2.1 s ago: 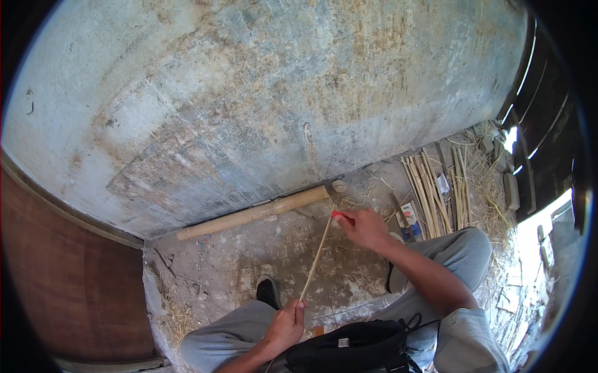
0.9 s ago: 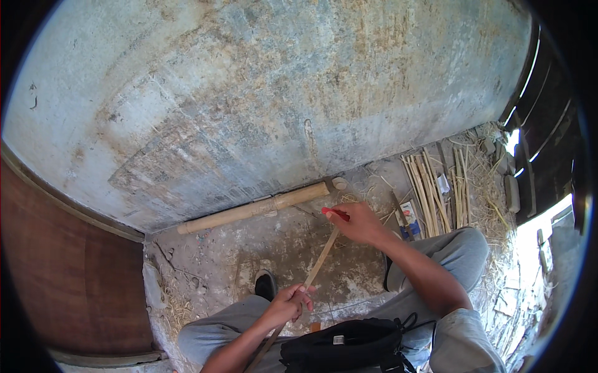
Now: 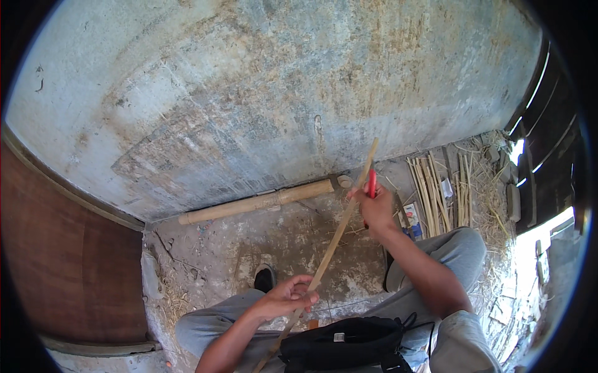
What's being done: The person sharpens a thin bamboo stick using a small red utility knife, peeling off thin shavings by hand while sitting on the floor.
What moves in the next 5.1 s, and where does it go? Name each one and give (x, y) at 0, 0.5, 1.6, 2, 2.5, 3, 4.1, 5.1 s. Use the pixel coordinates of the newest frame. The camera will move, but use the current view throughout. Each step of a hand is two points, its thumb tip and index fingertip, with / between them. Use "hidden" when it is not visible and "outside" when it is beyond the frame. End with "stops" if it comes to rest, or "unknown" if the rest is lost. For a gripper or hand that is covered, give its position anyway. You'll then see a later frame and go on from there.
thin bamboo strip: (329, 256) (321, 257) (339, 225) (340, 224) (337, 235) (328, 237) (323, 231) (328, 240)
red utility knife: (372, 189) (360, 223) (371, 201) (370, 202) (367, 203) (351, 219) (329, 267) (363, 203)
left hand: (314, 295)/(313, 280) (313, 284)/(315, 275) (313, 291)/(314, 290) (311, 287)/(319, 288) (309, 290)/(314, 286) (300, 284)/(311, 283) (301, 282)/(310, 283) (300, 292)/(309, 292)
right hand: (355, 191)/(363, 193) (343, 215)/(355, 221) (354, 199)/(366, 201) (352, 200)/(365, 201) (349, 200)/(363, 205) (341, 224)/(348, 211) (321, 273)/(329, 263) (356, 203)/(357, 203)

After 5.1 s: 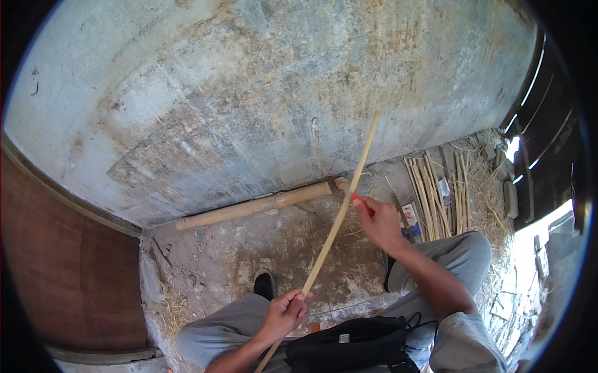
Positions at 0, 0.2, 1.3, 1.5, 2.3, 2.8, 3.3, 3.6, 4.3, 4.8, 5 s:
thin bamboo strip: (330, 242) (319, 247) (328, 250) (331, 252) (323, 242) (320, 251) (321, 260) (308, 267) (279, 284) (305, 288) (308, 289)
red utility knife: (363, 204) (341, 239) (366, 205) (377, 189) (356, 211) (363, 198) (375, 185) (366, 192) (362, 198) (379, 199) (385, 191)
left hand: (303, 295)/(311, 295) (300, 291)/(309, 293) (301, 301)/(310, 301) (302, 302)/(311, 303) (297, 296)/(305, 296) (296, 302)/(301, 303) (292, 305)/(298, 307) (277, 322)/(279, 317) (255, 351)/(260, 350) (259, 353)/(265, 364) (254, 356)/(267, 362)
right hand: (357, 204)/(358, 204) (335, 240)/(337, 234) (359, 205)/(364, 203) (371, 190)/(375, 190) (351, 213)/(353, 209) (357, 200)/(362, 199) (369, 187)/(374, 188) (361, 193)/(364, 190) (356, 194)/(357, 203) (375, 177)/(366, 184) (378, 175)/(372, 178)

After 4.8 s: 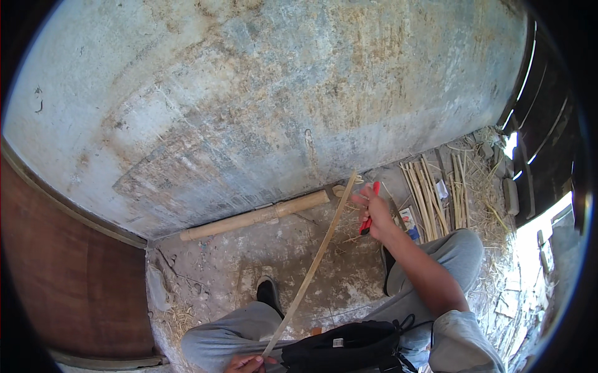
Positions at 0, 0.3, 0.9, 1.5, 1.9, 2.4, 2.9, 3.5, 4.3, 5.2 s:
thin bamboo strip: (301, 294) (304, 294) (316, 293) (300, 270) (306, 258) (303, 261) (308, 263) (319, 271) (315, 258) (320, 268)
red utility knife: (371, 205) (377, 198) (388, 194) (327, 257) (320, 275) (317, 276) (326, 259) (364, 193) (322, 281) (354, 213)
left hand: (257, 356)/(264, 366) (254, 359)/(266, 365) (261, 362)/(264, 362) (282, 305)/(294, 312) (291, 294)/(301, 304) (289, 296)/(297, 307) (288, 305)/(295, 316) (290, 314)/(300, 323) (292, 298)/(303, 308) (293, 312)/(302, 322)
right hand: (365, 184)/(358, 192) (369, 182)/(363, 185) (379, 180)/(374, 183) (325, 253)/(323, 246) (314, 282)/(313, 269) (313, 283)/(315, 270) (320, 264)/(324, 253) (359, 195)/(360, 192) (317, 288)/(319, 278) (347, 218)/(351, 215)

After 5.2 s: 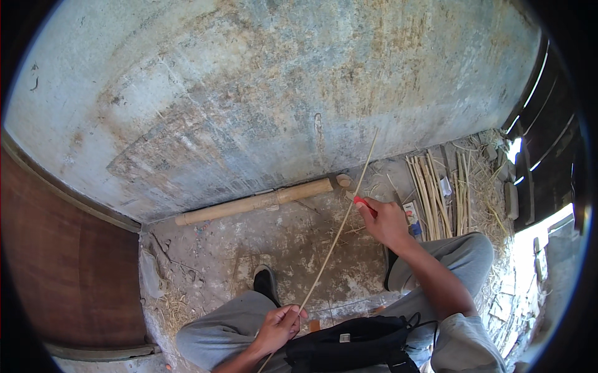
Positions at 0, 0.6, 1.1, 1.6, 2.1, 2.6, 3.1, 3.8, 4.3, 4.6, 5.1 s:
thin bamboo strip: (326, 260) (312, 251) (313, 248) (312, 251) (313, 248) (311, 249) (326, 252) (318, 251) (314, 254) (320, 261) (316, 252)
red utility knife: (365, 204) (326, 275) (326, 274) (325, 275) (325, 275) (325, 276) (355, 222) (330, 267) (336, 249) (363, 205) (337, 251)
left hand: (296, 306)/(305, 317) (291, 292)/(302, 300) (290, 292)/(300, 303) (289, 293)/(299, 304) (290, 293)/(299, 305) (290, 294)/(298, 306) (293, 304)/(302, 314) (293, 299)/(303, 309) (287, 305)/(296, 315) (287, 312)/(296, 321) (285, 306)/(295, 315)
right hand: (358, 208)/(361, 205) (320, 282)/(322, 272) (320, 282)/(323, 269) (319, 283)/(323, 269) (320, 284)/(323, 269) (320, 284)/(324, 269) (347, 226)/(351, 222) (326, 275)/(328, 260) (330, 253)/(334, 243) (356, 209)/(359, 205) (331, 258)/(333, 245)

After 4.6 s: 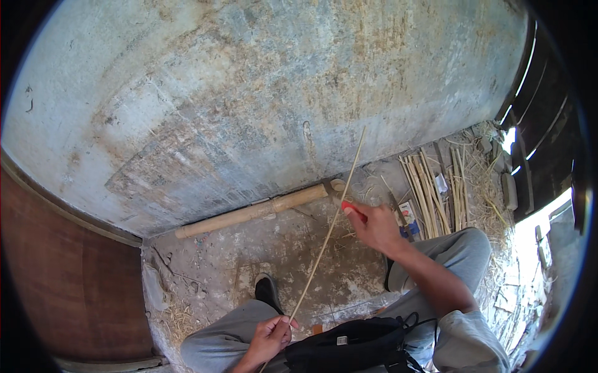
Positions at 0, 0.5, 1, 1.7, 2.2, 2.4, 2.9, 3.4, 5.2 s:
thin bamboo strip: (316, 267) (312, 258) (312, 260) (308, 282) (306, 279) (312, 266) (317, 257) (305, 264) (295, 293)
red utility knife: (355, 210) (332, 256) (334, 252) (363, 196) (323, 273) (323, 290) (320, 288) (320, 282) (326, 259)
left hand: (287, 318)/(296, 326) (284, 312)/(295, 321) (284, 314)/(295, 321) (267, 345)/(269, 356) (277, 334)/(282, 345) (284, 321)/(298, 323) (286, 304)/(304, 311) (288, 300)/(305, 312) (282, 314)/(290, 330)
right hand: (348, 214)/(351, 210) (326, 264)/(327, 251) (331, 250)/(332, 242) (356, 197)/(359, 197) (316, 276)/(317, 269) (315, 297)/(313, 286) (315, 293)/(315, 282) (315, 291)/(316, 276) (320, 263)/(327, 254)

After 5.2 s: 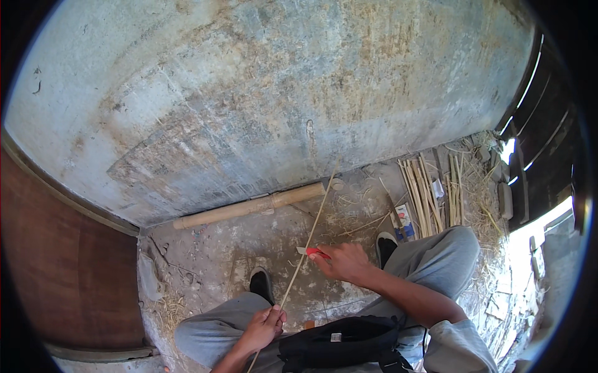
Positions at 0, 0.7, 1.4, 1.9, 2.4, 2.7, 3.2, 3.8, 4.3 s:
thin bamboo strip: (291, 285) (284, 309) (274, 323) (266, 321) (292, 284) (304, 261) (306, 266) (297, 280) (285, 307)
red utility knife: (321, 254) (337, 231) (346, 223) (349, 220) (321, 264) (320, 269) (329, 253) (339, 227) (350, 214)
left hand: (277, 306)/(284, 322) (262, 366)/(255, 360) outside (225, 371)/outside (281, 309)/(293, 319) (293, 290)/(303, 302) (291, 304)/(296, 312) (262, 339)/(260, 342) outside
right hand: (316, 257)/(323, 249) (332, 231)/(337, 230) (342, 223)/(349, 225) (343, 219)/(348, 223) (315, 270)/(315, 261) (314, 275)/(316, 265) (323, 258)/(328, 252) (333, 231)/(338, 229) (345, 215)/(351, 215)

